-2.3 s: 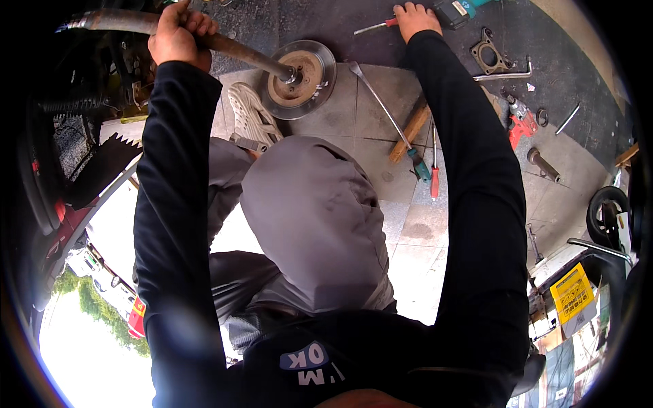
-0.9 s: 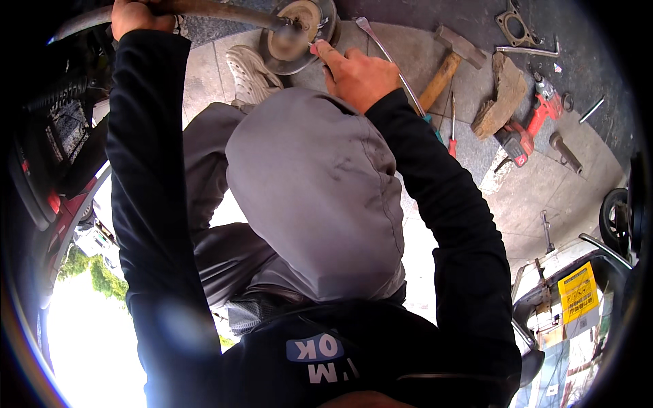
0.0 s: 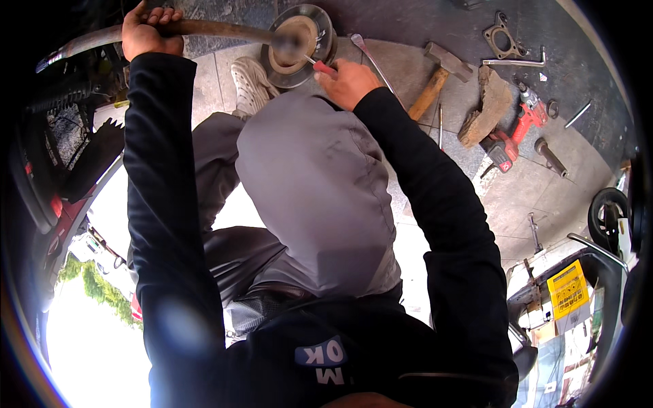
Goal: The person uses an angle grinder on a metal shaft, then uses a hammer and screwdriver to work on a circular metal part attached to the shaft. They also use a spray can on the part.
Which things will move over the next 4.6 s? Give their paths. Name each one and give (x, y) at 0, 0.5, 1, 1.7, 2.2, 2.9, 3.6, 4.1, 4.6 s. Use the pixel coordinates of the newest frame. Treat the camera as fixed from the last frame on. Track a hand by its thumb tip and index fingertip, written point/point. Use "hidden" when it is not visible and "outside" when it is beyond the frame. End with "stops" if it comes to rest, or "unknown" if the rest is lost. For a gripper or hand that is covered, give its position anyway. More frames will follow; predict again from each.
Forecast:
metal axle shaft with brake disc: (209, 29) (207, 31) (199, 36) (197, 70) (220, 79) (243, 87) (255, 86) (223, 112) (256, 53)
small red-handled screwdriver: (320, 66) (315, 67) (316, 62) (275, 35) hidden hidden hidden hidden hidden
long teal-handled flat screwdriver: (380, 73) (380, 73) (380, 73) (380, 73) (380, 73) (380, 73) (380, 73) (386, 55) (392, 41)
left hand: (142, 9)/(143, 25) (143, 7)/(145, 21) (122, 35)/(144, 20) (141, 89)/(154, 79) (187, 88)/(205, 81) (235, 97)/(245, 90) (248, 100)/(260, 99) (271, 37)/(249, 18) (248, 62)/(239, 50)
right hand: (318, 76)/(334, 69) (325, 76)/(332, 76) (319, 73)/(333, 69) (290, 31)/(283, 25) (288, 42)/(268, 33) (253, 45)/(224, 39) (256, 55)/(238, 49) (216, 51)/(218, 38) (435, 84)/(442, 65)

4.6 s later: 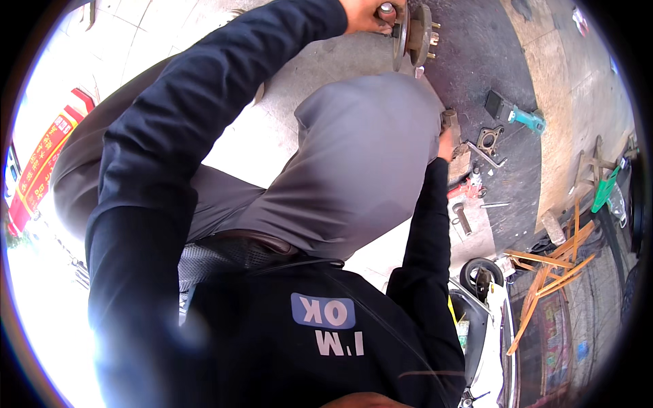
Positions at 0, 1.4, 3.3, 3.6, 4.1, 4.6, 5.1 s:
metal axle shaft with brake disc: (400, 31) (368, 23) (400, 46) (406, 48) (391, 46) (389, 44) (388, 41)
long teal-handled flat screwdriver: (428, 86) (486, 142) hidden hidden hidden hidden hidden
left hand: (385, 25)/(392, 13) (352, 61)/(349, 47) (401, 25)/(424, 10) (422, 33)/(444, 5) (402, 17)/outside (402, 14)/outside (399, 11)/outside
right hand: (427, 131)/(441, 123) (464, 208)/(488, 184) outside (374, 27)/(399, 18) outside outside outside

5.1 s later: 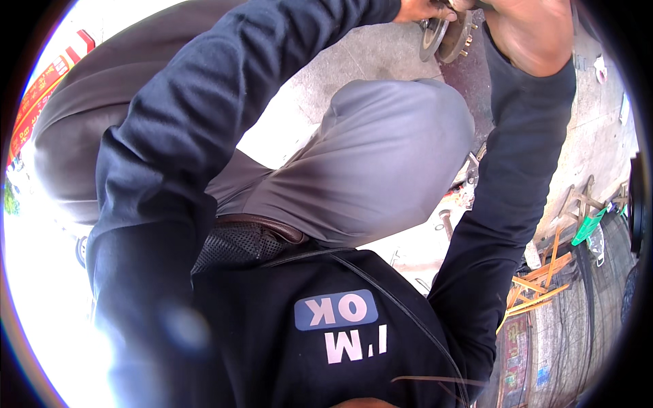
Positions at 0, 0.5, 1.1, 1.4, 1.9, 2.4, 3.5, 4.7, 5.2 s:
metal axle shaft with brake disc: (434, 36) (433, 40) (431, 41) (434, 53) (390, 2) (392, 15) stops
long teal-handled flat screwdriver: hidden hidden outside outside (388, 76) (490, 7) (465, 44) (473, 56) (467, 57)
left hand: (453, 11)/(486, 4) (460, 24)/(484, 8) (451, 13)/outside (441, 12)/outside (396, 15)/(392, 8) (380, 16)/(374, 16) (386, 22)/(386, 12) stops
right hand: outside outside (426, 1)/(455, 1) (397, 27)/(420, 15) (372, 84)/(387, 69) (553, 71)/(560, 62) (471, 141)/(496, 124) (453, 148)/(485, 135) (444, 141)/(470, 135)

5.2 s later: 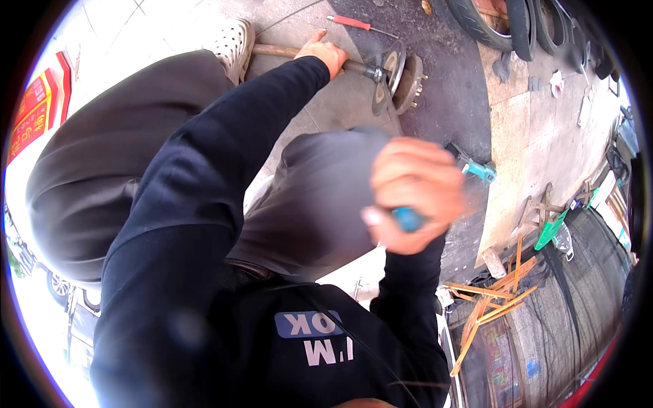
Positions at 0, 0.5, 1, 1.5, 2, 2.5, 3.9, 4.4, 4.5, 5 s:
metal axle shaft with brake disc: (347, 64) (344, 59) (326, 57) (345, 41) (445, 62) (548, 273) (529, 332) (545, 238) (547, 221) (538, 209)
long teal-handled flat screwdriver: (398, 133) (399, 155) (403, 151) (415, 192) (407, 320) hidden (346, 319) (375, 350) (381, 356) (409, 382)
left hand: (337, 70)/(338, 59) (330, 60)/(336, 38) (309, 39)/(318, 49) (368, 32)/(369, 48) (489, 52)/(460, 72) unknown
right hand: (376, 209)/(396, 204) (392, 215)/(413, 205) (403, 217)/(418, 187) (415, 254)/(426, 242) (423, 324)/(452, 317) (471, 333)/(484, 309) (454, 333)/(454, 307) unknown

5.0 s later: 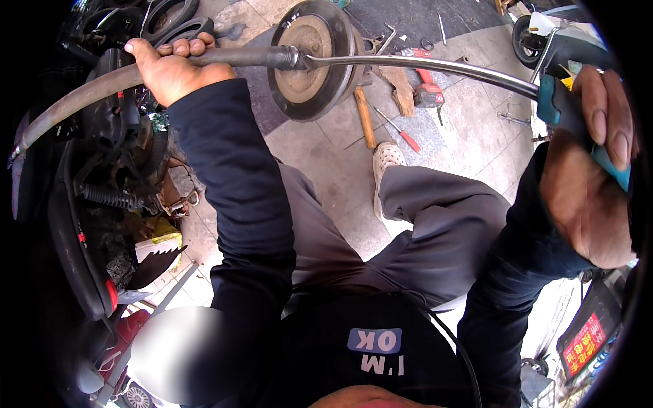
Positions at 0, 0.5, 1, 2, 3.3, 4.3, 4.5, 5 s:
metal axle shaft with brake disc: (216, 58) (208, 68) (219, 96) (245, 93) (229, 129) (226, 134) stops
long teal-handled flat screwdriver: (490, 75) (455, 58) (369, 102) (348, 138) (356, 141) (353, 148) (354, 150) (348, 151)
left hand: (127, 51)/(164, 50) (148, 58)/(175, 54) (216, 78)/(231, 87) (259, 85)/(262, 96) (226, 109)/(229, 122) (225, 115)/(234, 128) stops

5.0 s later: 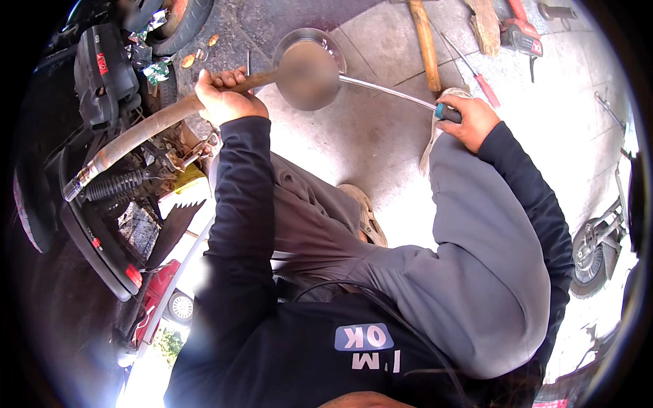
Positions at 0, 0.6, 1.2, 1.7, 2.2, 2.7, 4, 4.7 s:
metal axle shaft with brake disc: (204, 98) (201, 108) (199, 110) (199, 105) (198, 114) (190, 107) (192, 111) (208, 109)
long teal-handled flat screwdriver: (398, 95) (395, 74) (362, 23) (396, 56) (386, 40) (388, 43) (373, 37) (383, 46)
left hand: (201, 74)/(215, 86) (203, 83)/(216, 92) (218, 77)/(223, 86) (224, 71)/(230, 79) (225, 76)/(228, 83) (220, 71)/(224, 78) (220, 72)/(226, 82) (221, 81)/(228, 87)
right hand: (442, 125)/(441, 105) (453, 88)/(451, 81) (410, 19)/(417, 0) (449, 77)/(451, 53) (432, 44)/(421, 23) (454, 54)/(457, 32) (437, 34)/(435, 13) (447, 46)/(445, 28)

